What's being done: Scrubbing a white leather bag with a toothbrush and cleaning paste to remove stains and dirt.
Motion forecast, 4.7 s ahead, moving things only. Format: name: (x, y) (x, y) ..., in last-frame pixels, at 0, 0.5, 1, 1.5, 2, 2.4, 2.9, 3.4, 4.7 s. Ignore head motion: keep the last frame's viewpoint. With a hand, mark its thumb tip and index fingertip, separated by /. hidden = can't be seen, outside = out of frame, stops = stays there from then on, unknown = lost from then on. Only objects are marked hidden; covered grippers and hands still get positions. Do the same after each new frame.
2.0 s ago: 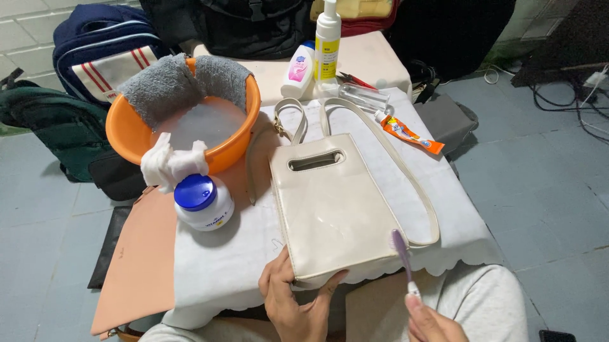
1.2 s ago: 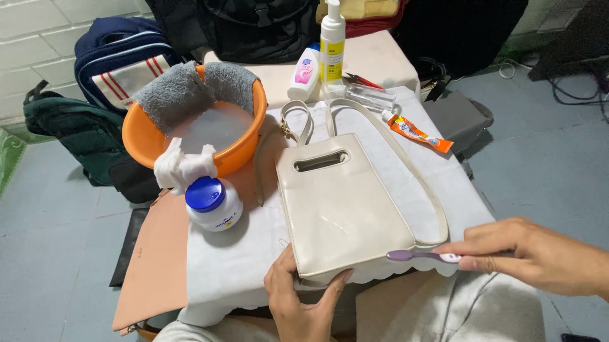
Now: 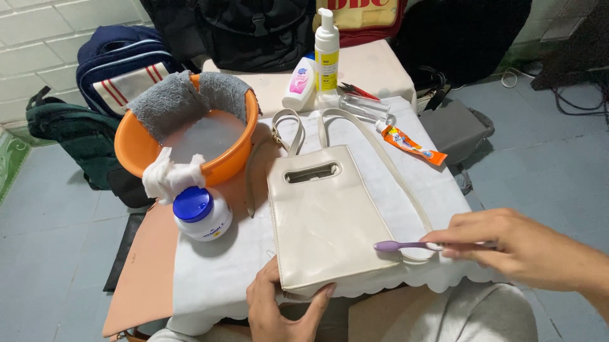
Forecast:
purple and white toothbrush: (419, 245) (399, 194) (392, 223) (420, 217) (424, 229) (391, 177) (373, 166) (398, 185) (430, 224)
white leather handbag: (326, 219) (339, 216) (334, 218) (333, 216) (335, 218) (336, 215) (342, 215) stops
left hand: (331, 294)/(296, 264) (329, 217)/(328, 205) (318, 222)/(319, 209) (310, 216)/(306, 189) (326, 227)/(310, 189) (335, 229)/(313, 188) (341, 227)/(317, 185) (344, 229)/(320, 186) (345, 224)/(321, 185)
right hand: (451, 253)/(425, 248) (419, 203)/(401, 195) (404, 225)/(396, 225) (437, 224)/(424, 222) (439, 233)/(429, 241) (405, 186)/(399, 176) (378, 172)/(385, 171) (405, 189)/(406, 199) (438, 226)/(451, 248)

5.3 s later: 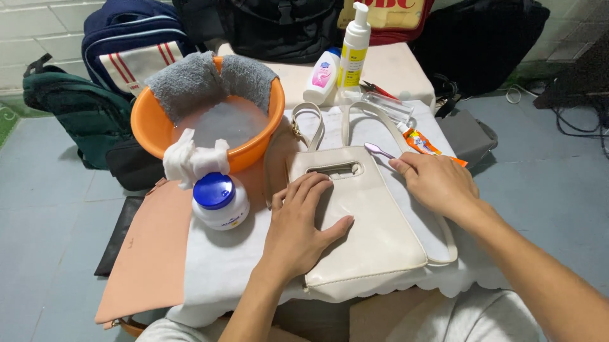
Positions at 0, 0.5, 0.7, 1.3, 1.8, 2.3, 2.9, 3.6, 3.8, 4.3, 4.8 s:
purple and white toothbrush: (394, 159) (412, 239) (389, 203) (384, 202) (380, 175) (353, 169) (359, 190) (376, 156) (367, 202) (357, 177) (378, 186)
left hand: (352, 221)/(330, 183) (364, 234)/(329, 181) (368, 244)/(329, 181) (371, 244)/(328, 179) (365, 226)/(327, 177) (358, 216)/(328, 171) (361, 220)/(325, 169) (363, 218)/(326, 170) (362, 221)/(325, 170) (360, 218)/(324, 168) (366, 230)/(324, 170)
right hand: (397, 161)/(398, 179) (419, 239)/(442, 258) (390, 202)/(405, 217) (388, 206)/(410, 218) (403, 193)/(364, 156) (375, 179)/(343, 164) (361, 194)/(339, 185) (381, 157)/(396, 178) (368, 200)/(386, 220) (359, 179)/(376, 190) (392, 187)/(397, 195)

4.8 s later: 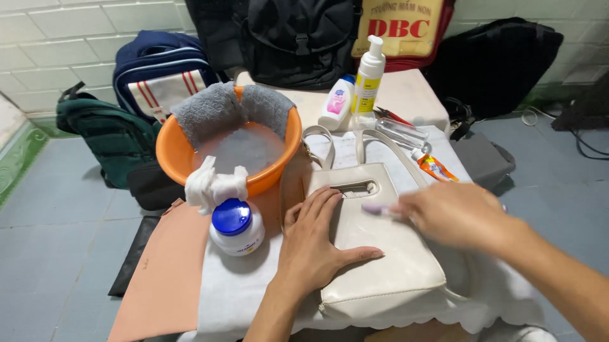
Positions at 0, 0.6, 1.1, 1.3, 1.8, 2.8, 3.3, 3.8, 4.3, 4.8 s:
purple and white toothbrush: (392, 212) (384, 197) (373, 200) (371, 201) (341, 249) (339, 219) (346, 203) (359, 228) (394, 196) (363, 234)
left hand: (382, 257)/(339, 196) (383, 262)/(337, 196) (350, 252)/(311, 212) (389, 310)/(313, 252) (394, 313)/(306, 260) (379, 300)/(323, 263) (380, 299)/(331, 264) (376, 295)/(329, 262) stops
right hand: (406, 213)/(412, 221) (383, 199)/(400, 209) (372, 205)/(390, 213) (371, 203)/(386, 214) (340, 251)/(369, 260) (335, 219)/(364, 232) (345, 207)/(367, 222) (356, 227)/(380, 242) (385, 196)/(402, 209) (362, 239)/(382, 248)

